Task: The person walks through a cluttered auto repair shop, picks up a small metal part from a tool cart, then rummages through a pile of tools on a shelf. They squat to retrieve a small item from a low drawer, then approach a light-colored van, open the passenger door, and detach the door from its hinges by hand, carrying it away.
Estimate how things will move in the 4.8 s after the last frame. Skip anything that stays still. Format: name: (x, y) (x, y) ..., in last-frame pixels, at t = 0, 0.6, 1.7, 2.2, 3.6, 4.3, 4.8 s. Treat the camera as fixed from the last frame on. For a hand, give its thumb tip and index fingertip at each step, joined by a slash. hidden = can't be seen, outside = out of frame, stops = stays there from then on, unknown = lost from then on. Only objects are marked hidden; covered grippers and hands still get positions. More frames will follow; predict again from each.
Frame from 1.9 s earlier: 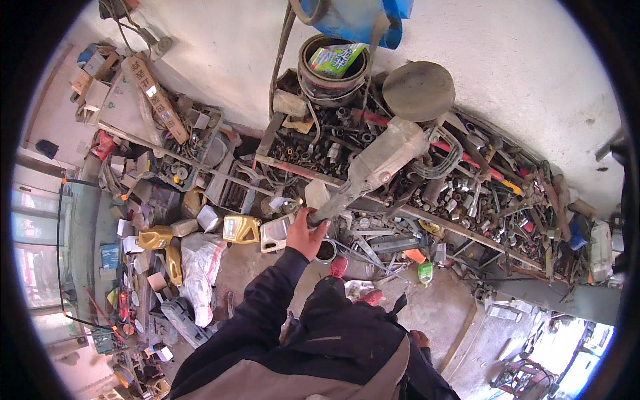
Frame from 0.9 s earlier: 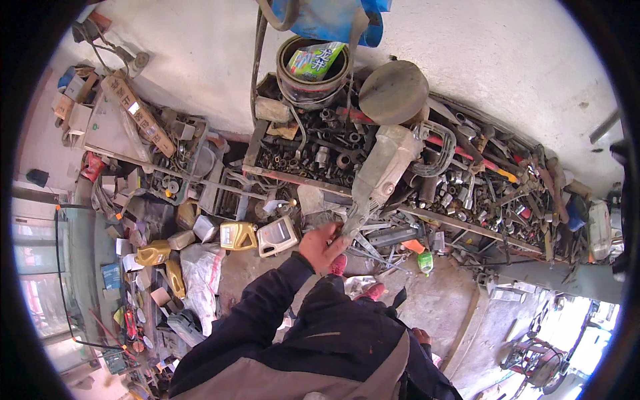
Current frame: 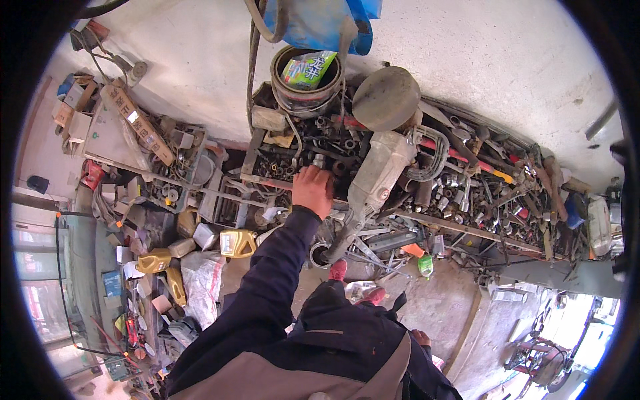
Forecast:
left hand: (330, 181)/(328, 177) (290, 196)/(291, 190) (403, 217)/(407, 212) (410, 219)/(413, 214) (457, 198)/(457, 191) stops
right hand: (414, 327)/(412, 328) (406, 331)/(403, 331) (406, 338)/(403, 338) (414, 337)/(410, 337) (506, 232)/(520, 227) (511, 234)/(520, 228) (515, 230)/(517, 230)

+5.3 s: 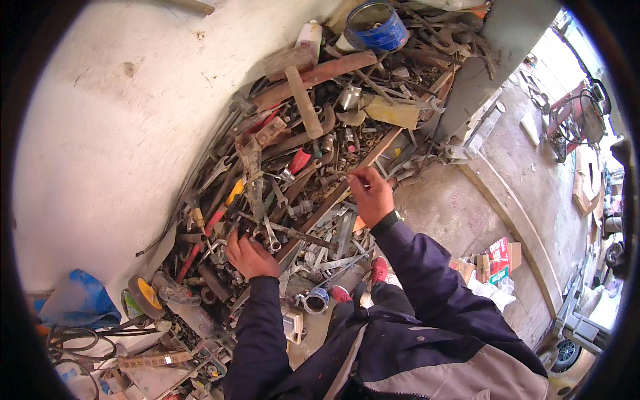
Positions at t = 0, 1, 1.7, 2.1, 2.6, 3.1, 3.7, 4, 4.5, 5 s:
large silver combination wrench: (404, 101) (391, 107) (406, 104) (401, 108) (400, 86) (388, 82) stops
right hand: (349, 178)/(350, 175) (422, 87)/(419, 92) (442, 119)/(442, 110) (425, 115)/(427, 114) (417, 84)/(415, 92) (425, 86)/(424, 78) (368, 166)/(367, 145) (399, 127)/(402, 110) (374, 152)/(370, 123) (382, 142)/(384, 122)

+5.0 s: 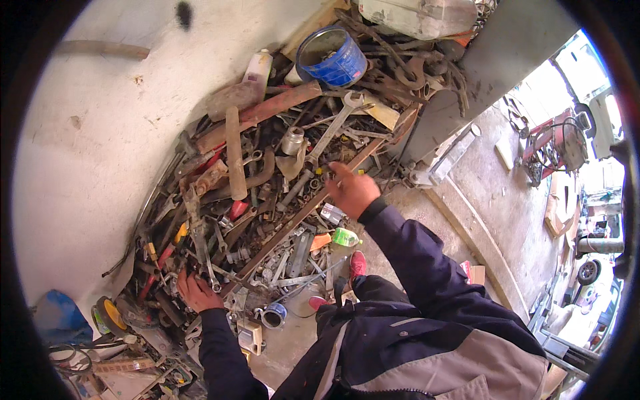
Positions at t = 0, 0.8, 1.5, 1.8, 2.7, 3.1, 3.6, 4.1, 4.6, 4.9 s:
long steel bolt: (295, 190) (295, 190) (295, 190) (290, 192) (327, 150) stops
small bottle with pink cap: hidden hidden hidden hidden (289, 194) (300, 184) (313, 172) hidden hidden hidden
right hand: (328, 186)/(333, 161) (321, 192)/(326, 167) (315, 204)/(308, 189) (298, 202)/(291, 186) (298, 205)/(287, 197) (319, 176)/(311, 170) (313, 187)/(308, 178) (309, 186)/(309, 179) (310, 189)/(310, 182) (280, 190)/(270, 168)

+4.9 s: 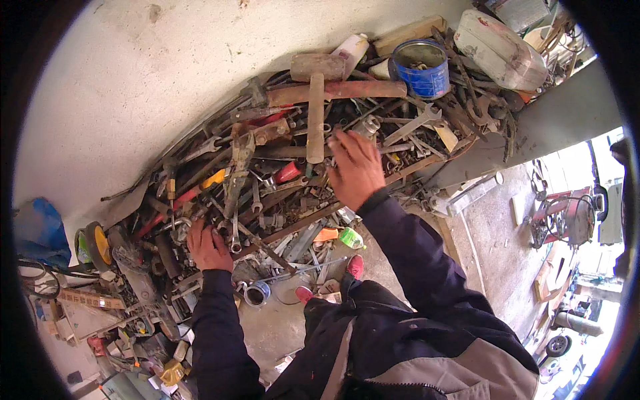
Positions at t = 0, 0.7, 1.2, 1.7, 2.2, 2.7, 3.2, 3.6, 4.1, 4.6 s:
curved rusty metal bar: (295, 152) (289, 185) (298, 187) (302, 185) (302, 185) (302, 185) (302, 185) (302, 185) hidden hidden
left hand: (214, 234)/(211, 225) (215, 232)/(208, 224) (216, 232)/(209, 226) (216, 233)/(210, 226) (215, 233)/(210, 226) (213, 232)/(208, 227) (206, 225)/(202, 219) (204, 215)/(197, 207) (288, 264)/(282, 254) (377, 242)/(380, 232)
right hand: (334, 169)/(334, 145) (305, 210)/(310, 183) (322, 206)/(323, 180) (340, 169)/(331, 159) (338, 160)/(330, 153) (400, 221)/(400, 218) (391, 305)/(389, 303) (386, 346)/(386, 348) (384, 367)/(383, 366) (408, 364)/(405, 362)

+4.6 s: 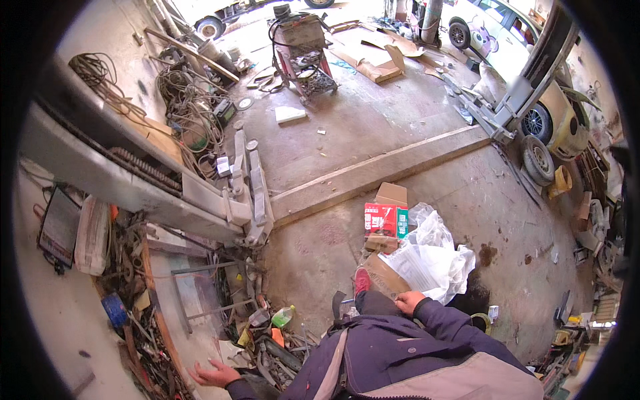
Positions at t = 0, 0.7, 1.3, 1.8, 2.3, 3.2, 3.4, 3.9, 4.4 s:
left hand: (208, 360)/(196, 362) (298, 315)/(293, 320) (277, 193)/(275, 196) (303, 185)/(298, 197) (331, 127)/(322, 137) (322, 103)/(317, 110) (325, 101)/(319, 107) (325, 102)/(321, 104) (324, 95)/(326, 94)
right hand: (394, 305)/(396, 303) (403, 263)/(404, 266) (393, 192)/(397, 196) (374, 157)/(383, 162) (376, 133)/(385, 142) (367, 103)/(371, 104) (368, 101)/(372, 102) (373, 93)/(375, 94) (373, 86)/(373, 85)

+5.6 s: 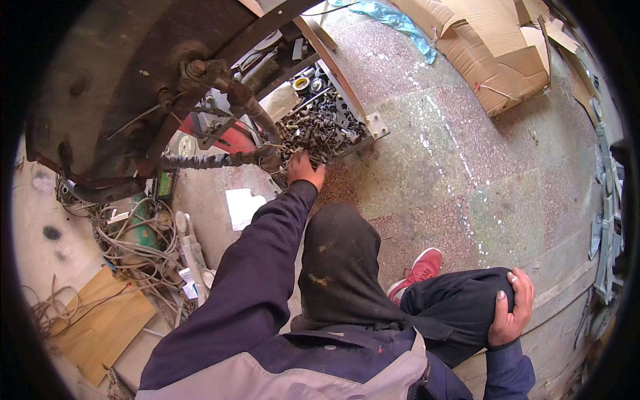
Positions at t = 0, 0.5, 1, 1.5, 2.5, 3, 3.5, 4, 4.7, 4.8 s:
left hand: (322, 166)/(304, 150) (281, 161)/(268, 153) (257, 151)/(258, 145) (287, 162)/(279, 149) (292, 159)/(289, 144) (287, 164)/(284, 153) (283, 146)/(280, 141) (283, 152)/(281, 151) (310, 167)/(307, 164) (309, 167)/(307, 162)

